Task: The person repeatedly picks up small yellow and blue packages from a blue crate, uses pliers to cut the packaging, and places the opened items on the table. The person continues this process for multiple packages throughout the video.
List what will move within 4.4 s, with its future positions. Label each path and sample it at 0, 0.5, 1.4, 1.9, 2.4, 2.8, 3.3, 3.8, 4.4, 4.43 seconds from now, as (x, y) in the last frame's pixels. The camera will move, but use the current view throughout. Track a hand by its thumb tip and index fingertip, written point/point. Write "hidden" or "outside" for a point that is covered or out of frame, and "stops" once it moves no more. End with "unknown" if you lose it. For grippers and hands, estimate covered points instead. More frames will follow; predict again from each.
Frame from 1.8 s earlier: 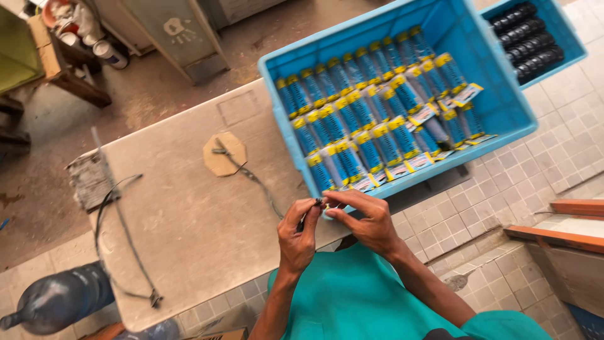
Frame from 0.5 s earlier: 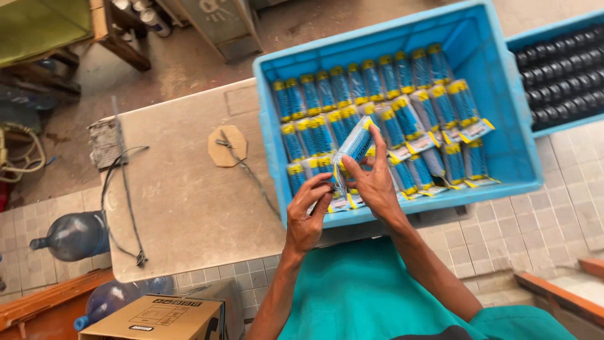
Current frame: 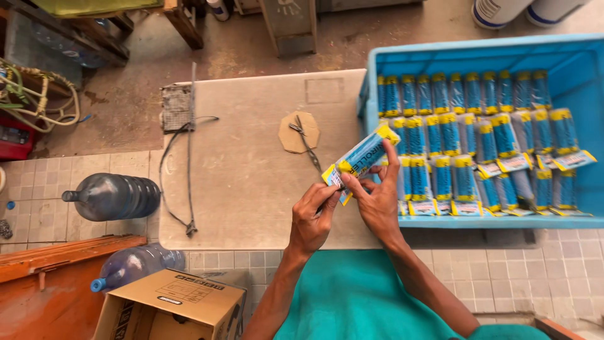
yellow and blue mini roller package: (361, 159) (318, 185) (341, 182) (342, 189) (343, 191) (335, 195) (331, 196) (331, 187) (332, 184) (332, 181)
dark plastic string: (319, 169) (293, 167) (304, 172) (304, 171) (303, 171) (301, 174) (300, 175) (299, 168) (332, 193) (335, 193)
left hand: (338, 192)/(343, 191) (301, 194)/(308, 196) (328, 185)/(331, 178) (323, 186)/(327, 180) (328, 195)/(333, 193) (321, 198)/(329, 198) (315, 198)/(324, 201) (339, 220)/(327, 188) (337, 206)/(324, 188) (335, 205)/(326, 187)
right hand: (346, 173)/(394, 136) (310, 197)/(299, 178) (337, 185)/(330, 166) (340, 191)/(327, 173) (350, 190)/(333, 177) (342, 205)/(325, 193) (332, 202)/(327, 196) (337, 189)/(333, 186) (349, 186)/(345, 183) (351, 186)/(346, 183)

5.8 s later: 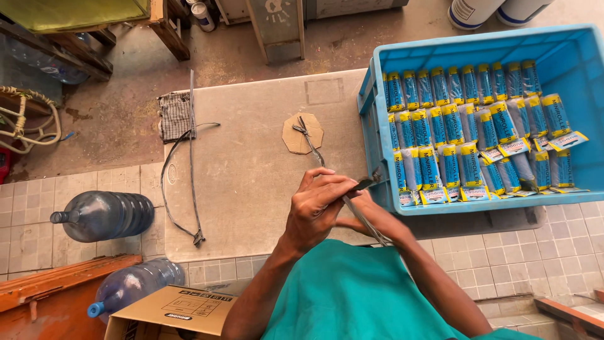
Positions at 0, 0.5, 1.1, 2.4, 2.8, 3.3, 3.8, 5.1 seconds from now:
yellow and blue mini roller package: hidden hidden (343, 218) (349, 191) (339, 186) stops
dark plastic string: (357, 195) (359, 204) (325, 198) (322, 192) (306, 205) (415, 181) (455, 172) (376, 208)
octagonal cardboard disc: (303, 133) (307, 140) (317, 165) (322, 177) (315, 178) stops
left hand: (351, 192)/(357, 188) (353, 191)/(361, 183) (310, 180)/(316, 175) (314, 179)/(317, 173) (298, 200)/(301, 196) (409, 187)/(415, 183) (497, 187)/(506, 181) (377, 203)/(382, 199)
right hand: (328, 225)/(335, 194) (329, 207)/(326, 189) (333, 229)/(326, 206) (319, 198)/(316, 177) (334, 201)/(334, 174) (419, 193)/(432, 173) (488, 190)/(493, 170) (387, 195)/(378, 172)

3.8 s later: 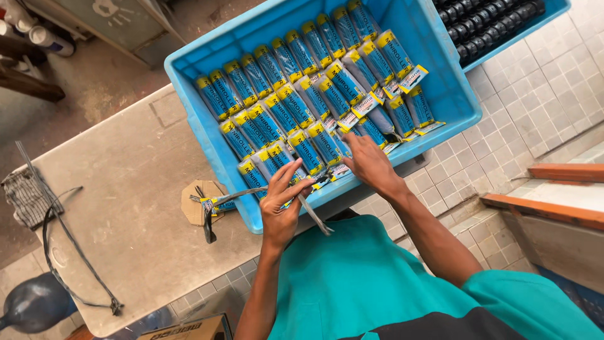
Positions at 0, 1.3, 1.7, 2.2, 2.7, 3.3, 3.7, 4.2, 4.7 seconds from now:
yellow and blue mini roller package: hidden (163, 241) (167, 281) (154, 296) (163, 278) (160, 286) (176, 281) (155, 303) (193, 292)
dark plastic string: (260, 191) (177, 273) (120, 261) (138, 247) (161, 247) (160, 263) (156, 313) (138, 272) (155, 320)
left hand: (310, 186)/(313, 179) (179, 265)/(176, 263) (123, 264)/(132, 259) (139, 245)/(149, 246) (166, 266)/(159, 261) (152, 273)/(163, 257) (169, 263)/(167, 253) (160, 267)/(159, 261) (143, 280)/(142, 279)
right hand: (344, 163)/(342, 140) (178, 257)/(161, 236) (165, 286)/(167, 283) (149, 300)/(141, 300) (158, 275)/(151, 269) (152, 284)/(144, 280) (168, 274)/(161, 271) (160, 291)/(143, 292) (190, 259)/(184, 255)

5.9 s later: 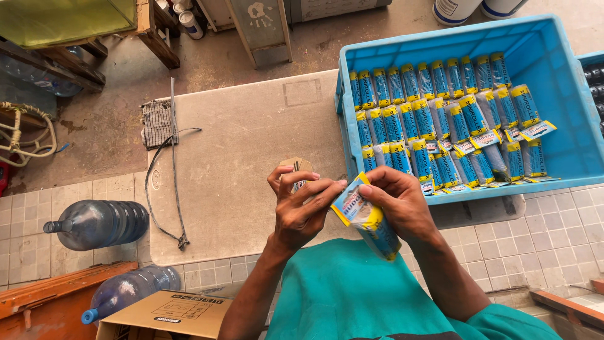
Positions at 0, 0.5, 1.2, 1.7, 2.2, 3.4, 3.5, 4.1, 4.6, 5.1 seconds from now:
yellow and blue mini roller package: (368, 217) (359, 212) (353, 206) (353, 208) (362, 199) (351, 197) (352, 195) (350, 191) (350, 192) (345, 194)
dark plastic string: (340, 185) (339, 181) (338, 173) (337, 175) (335, 178) (324, 207) (325, 206) (337, 187) (329, 172) (323, 166)
left hand: (334, 190)/(346, 188) (333, 183)/(339, 180) (330, 179)/(339, 171) (337, 181)/(344, 175) (336, 183)/(344, 177) (327, 176)/(331, 168) (329, 178)/(335, 172) (331, 188)/(336, 186) (334, 187)/(341, 186) (335, 184)/(345, 188)
right hand: (359, 189)/(356, 186) (354, 194)/(353, 173) (345, 192)/(342, 171) (345, 196)/(341, 174) (350, 183)/(350, 158) (344, 181)/(340, 170) (345, 181)/(341, 172) (345, 192)/(342, 182) stops

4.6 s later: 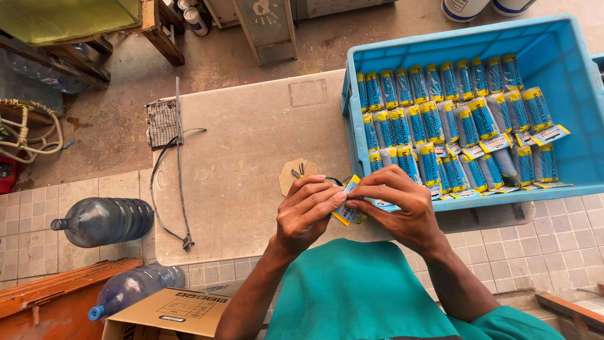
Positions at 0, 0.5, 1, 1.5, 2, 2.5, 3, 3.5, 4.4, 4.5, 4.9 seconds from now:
dark plastic string: (336, 181) (330, 174) (331, 170) (337, 182) (339, 185) (337, 179) (337, 181) (346, 184) (350, 181) (354, 180) (389, 185)
left hand: (341, 196)/(349, 197) (341, 194)/(352, 197) (342, 195)/(351, 197) (339, 200)/(349, 204) (345, 208)/(352, 210) (349, 209)/(350, 212) (350, 209)/(352, 212) (352, 209)/(354, 210) (339, 195)/(345, 201) stops
right hand: (352, 200)/(349, 196) (350, 198)/(347, 194) (352, 197)/(351, 197) (353, 203)/(350, 200) (355, 205)/(349, 202) (355, 210)/(356, 207) (355, 208)/(351, 204) (361, 199)/(360, 197) (346, 197)/(341, 191) (344, 195)/(344, 192) (387, 178)/(381, 178)

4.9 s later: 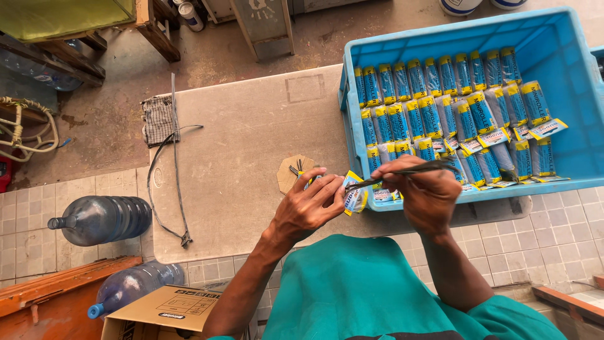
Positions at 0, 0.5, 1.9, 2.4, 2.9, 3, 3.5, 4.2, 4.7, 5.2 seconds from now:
yellow and blue mini roller package: (354, 194) (328, 188) (301, 188) (304, 181) (307, 178) (308, 177) (301, 171) stops
dark plastic string: (387, 178) (433, 174) (415, 200) (390, 185) (379, 213) (374, 221) (316, 178) (320, 144) (325, 124) (359, 150)
octagonal cardboard disc: (297, 175) (297, 175) (278, 183) (277, 195) (281, 195) (281, 194) (284, 197) (276, 198) stops
left hand: (341, 191)/(343, 195) (322, 185)/(321, 188) (293, 191)/(292, 191) (288, 205)/(290, 207) (293, 208)/(301, 193) (292, 205)/(305, 192) (306, 202)/(304, 184) (319, 183)/(328, 170) (307, 155)/(329, 160) (345, 177)/(341, 181)
right hand: (385, 171)/(379, 171) (470, 159)/(460, 154) (545, 241)/(517, 215) (501, 200)/(483, 178) (470, 186)/(456, 195) (470, 199)/(458, 217) (364, 152)/(368, 144) (316, 110)/(324, 102) (333, 128)/(334, 105) (364, 130)/(352, 126)

